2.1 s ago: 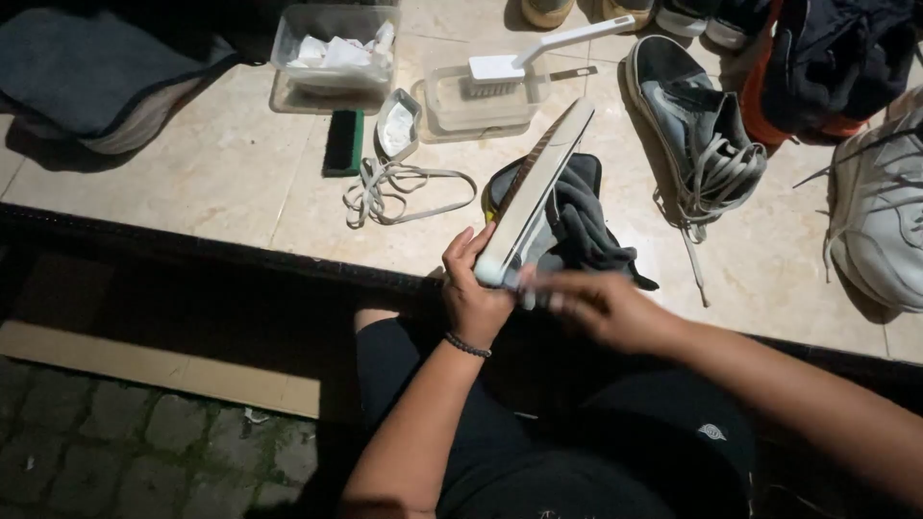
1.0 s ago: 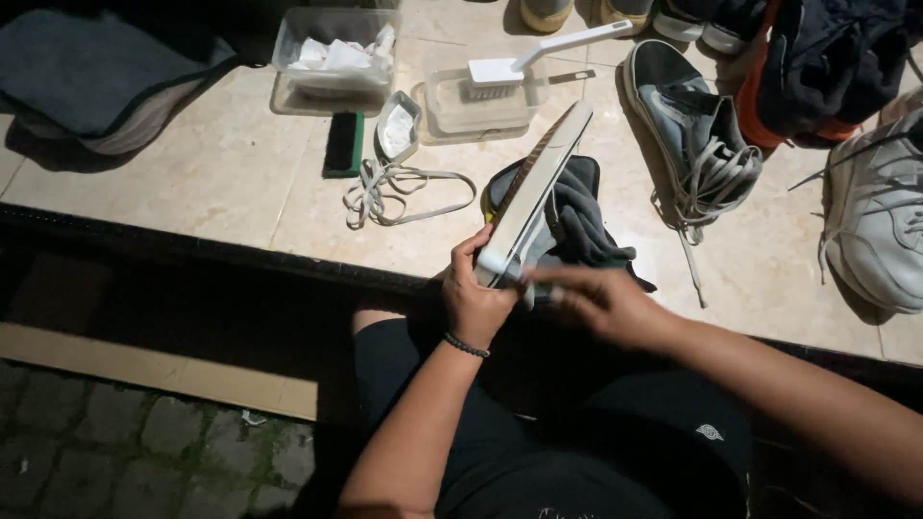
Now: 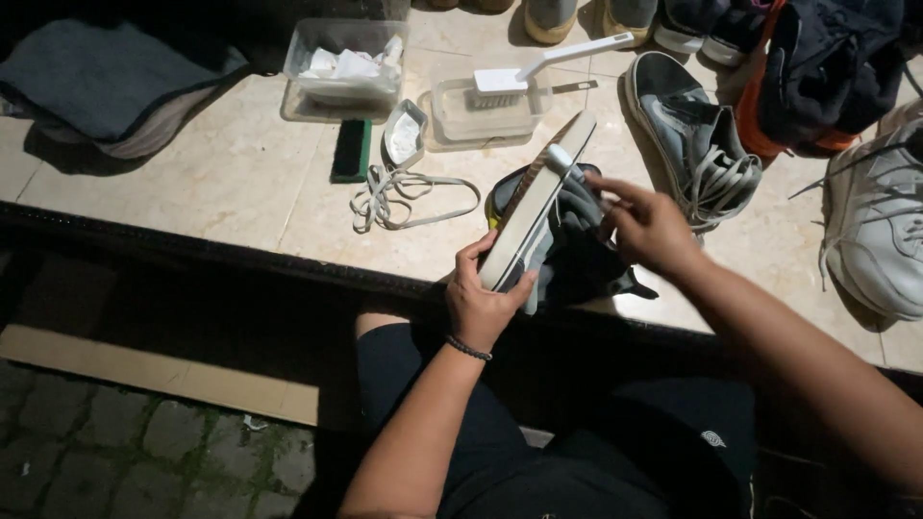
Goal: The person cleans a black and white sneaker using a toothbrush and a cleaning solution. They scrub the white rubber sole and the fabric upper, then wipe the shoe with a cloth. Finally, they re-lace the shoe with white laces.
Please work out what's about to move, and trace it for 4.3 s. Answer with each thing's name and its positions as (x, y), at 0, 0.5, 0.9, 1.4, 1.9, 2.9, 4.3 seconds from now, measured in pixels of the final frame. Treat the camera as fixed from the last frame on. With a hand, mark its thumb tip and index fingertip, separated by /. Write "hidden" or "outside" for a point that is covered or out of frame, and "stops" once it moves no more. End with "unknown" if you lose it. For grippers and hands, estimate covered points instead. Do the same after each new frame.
unlaced black and grey sneaker: (538, 205) (537, 202) (536, 200) (535, 199) (533, 200) (521, 222) (538, 177)
toothbrush: (586, 179) (585, 177) (526, 279) (527, 269) (657, 157) (569, 104) (503, 197)
grey and yellow cloth: (580, 242) (580, 242) (580, 242) (580, 242) (580, 242) (580, 218) (571, 229)
right hand: (606, 209)/(588, 177) (607, 207)/(595, 178) (553, 300)/(527, 279) (549, 290)/(528, 267) (622, 202)/(631, 199) (555, 153)/(560, 128) (507, 247)/(511, 220)

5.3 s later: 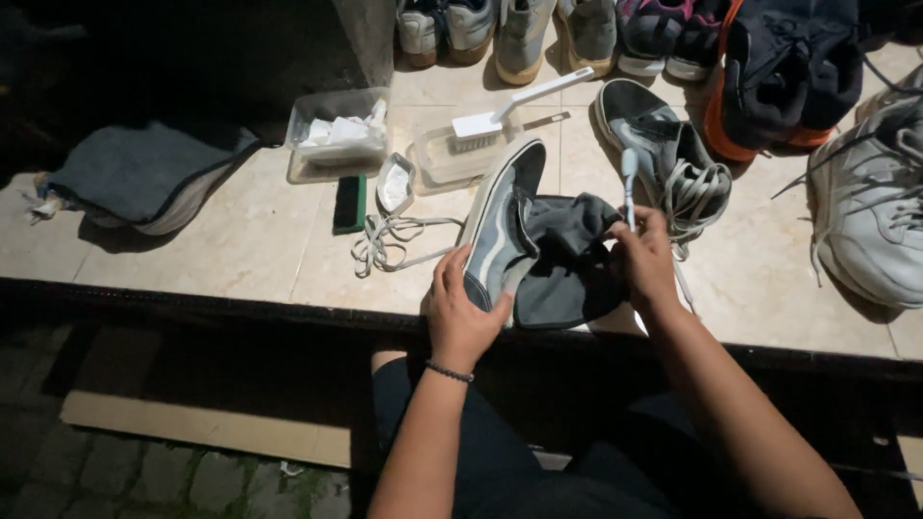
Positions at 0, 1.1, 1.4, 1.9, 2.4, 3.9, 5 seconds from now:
unlaced black and grey sneaker: (503, 223) (513, 241) (513, 241) (529, 219) (518, 229) stops
toothbrush: (629, 193) (556, 213) (562, 213) (585, 198) (549, 214) (545, 198) (576, 187)
grey and yellow cloth: (568, 259) (574, 237) stops
left hand: (506, 295)/(469, 246) (524, 395)/(520, 375) (618, 485)/(616, 455) (543, 250)/(528, 214) (514, 255)/(500, 240) stops
right hand: (615, 223)/(626, 211) (564, 241)/(559, 230) (567, 242)/(566, 231) (576, 233)/(577, 210) (568, 235)/(564, 208) (568, 214)/(561, 191) (590, 216)/(587, 191)

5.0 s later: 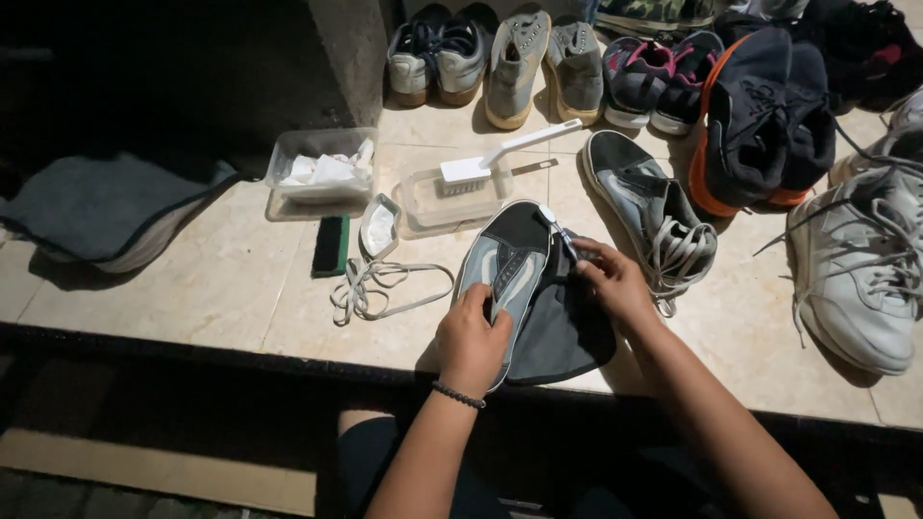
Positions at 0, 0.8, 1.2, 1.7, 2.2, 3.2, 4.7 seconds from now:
toothbrush: (562, 238) (543, 276) (543, 283) (545, 295) (569, 282) (537, 319) (543, 312)
left hand: (498, 312)/(488, 295) (498, 313)/(487, 295) (498, 308)/(485, 292) (493, 303)/(481, 295) (480, 296)/(478, 288) (483, 306)/(468, 295) (493, 309)/(470, 266)
right hand: (576, 268)/(574, 242) (563, 306)/(560, 279) (560, 318)/(558, 289) (556, 333)/(555, 301) (584, 322)/(581, 287) (562, 353)/(550, 317) (562, 352)/(557, 316)

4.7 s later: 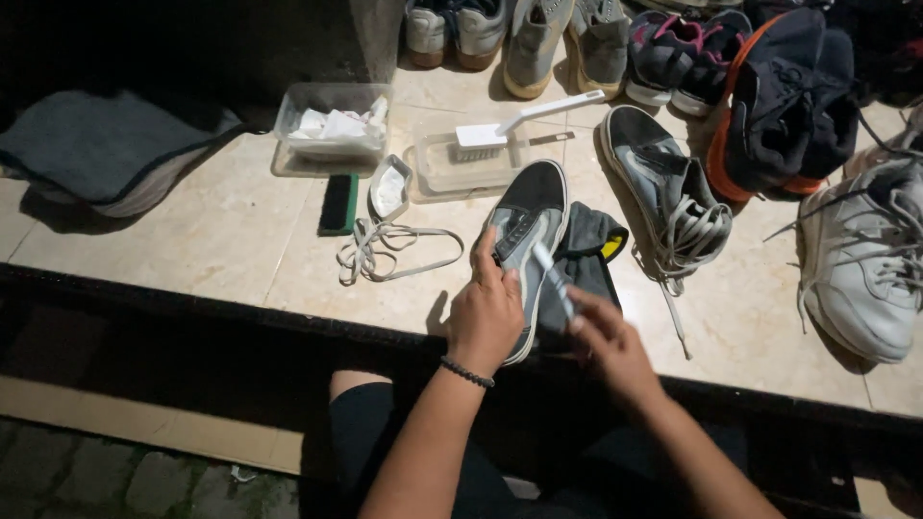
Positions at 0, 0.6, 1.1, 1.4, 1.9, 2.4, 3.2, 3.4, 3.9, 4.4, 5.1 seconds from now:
toothbrush: (555, 283) (549, 307) (559, 275) (557, 286) (537, 288) (542, 292) (532, 287) (526, 324) (517, 330) stops
left hand: (510, 275)/(488, 230) (512, 275)/(496, 234) (511, 276)/(510, 243) (509, 280)/(510, 239) (499, 281)/(499, 235) (500, 277)/(511, 238) (483, 294)/(496, 238) (474, 282)/(488, 233) stops
right hand: (572, 324)/(570, 288) (567, 345)/(559, 312) (564, 318)/(566, 286) (570, 332)/(568, 296) (554, 330)/(550, 291) (556, 331)/(554, 296) (546, 331)/(545, 294) (544, 363)/(539, 326) (547, 361)/(535, 330) (547, 361)/(534, 330) (553, 353)/(537, 325)

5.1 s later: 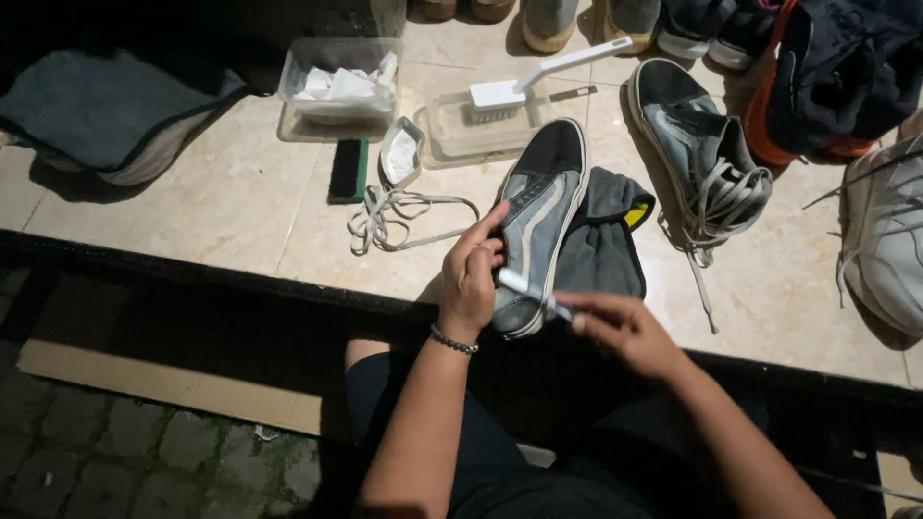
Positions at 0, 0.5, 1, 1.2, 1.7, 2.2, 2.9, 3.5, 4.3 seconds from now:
toothbrush: (537, 296) (540, 304) (581, 242) (603, 246) (561, 296) (555, 305) (552, 303) (560, 296) (568, 259)
left hand: (488, 252)/(503, 204) (490, 254)/(504, 206) (539, 276)/(535, 230) (552, 285)/(538, 233) (526, 272)/(510, 234) (515, 271)/(503, 240) (510, 271)/(495, 243) stops
right hand: (573, 325)/(557, 297) (576, 331)/(560, 304) (596, 282)/(596, 248) (611, 288)/(611, 255) (575, 336)/(570, 304) (568, 346)/(564, 314) (572, 344)/(564, 311) (578, 340)/(574, 308) (578, 309)/(577, 276)

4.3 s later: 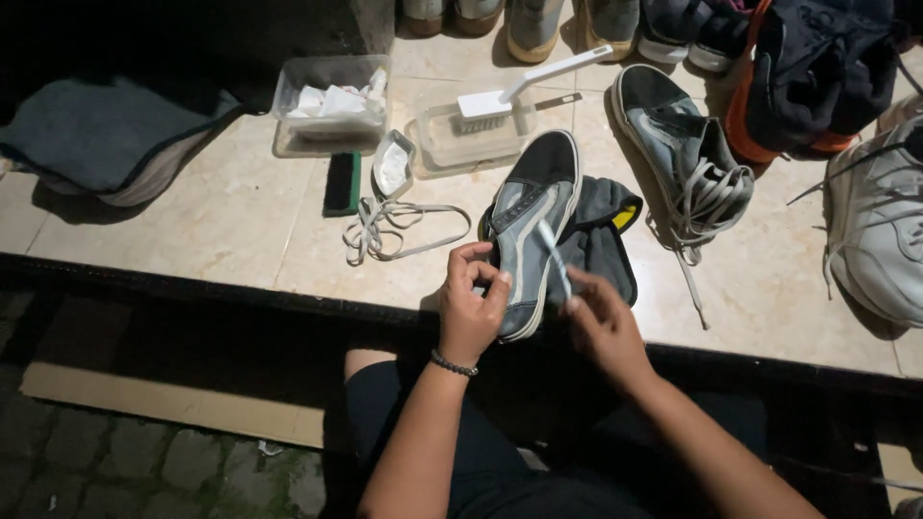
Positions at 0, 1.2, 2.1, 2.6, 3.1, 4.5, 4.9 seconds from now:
toothbrush: (557, 259) (541, 272) (570, 245) (575, 257) (603, 272) (546, 305) (542, 288)
left hand: (502, 276)/(488, 250) (480, 294)/(482, 271) (471, 293)/(469, 268) (524, 307)/(505, 287) (536, 304)/(528, 299) (527, 321)/(529, 326) (529, 320)/(528, 328)
right hand: (569, 308)/(566, 276) (566, 307)/(556, 279) (588, 283)/(583, 254) (597, 298)/(593, 265) (624, 318)/(616, 284) (591, 321)/(570, 300) (579, 307)/(564, 283)

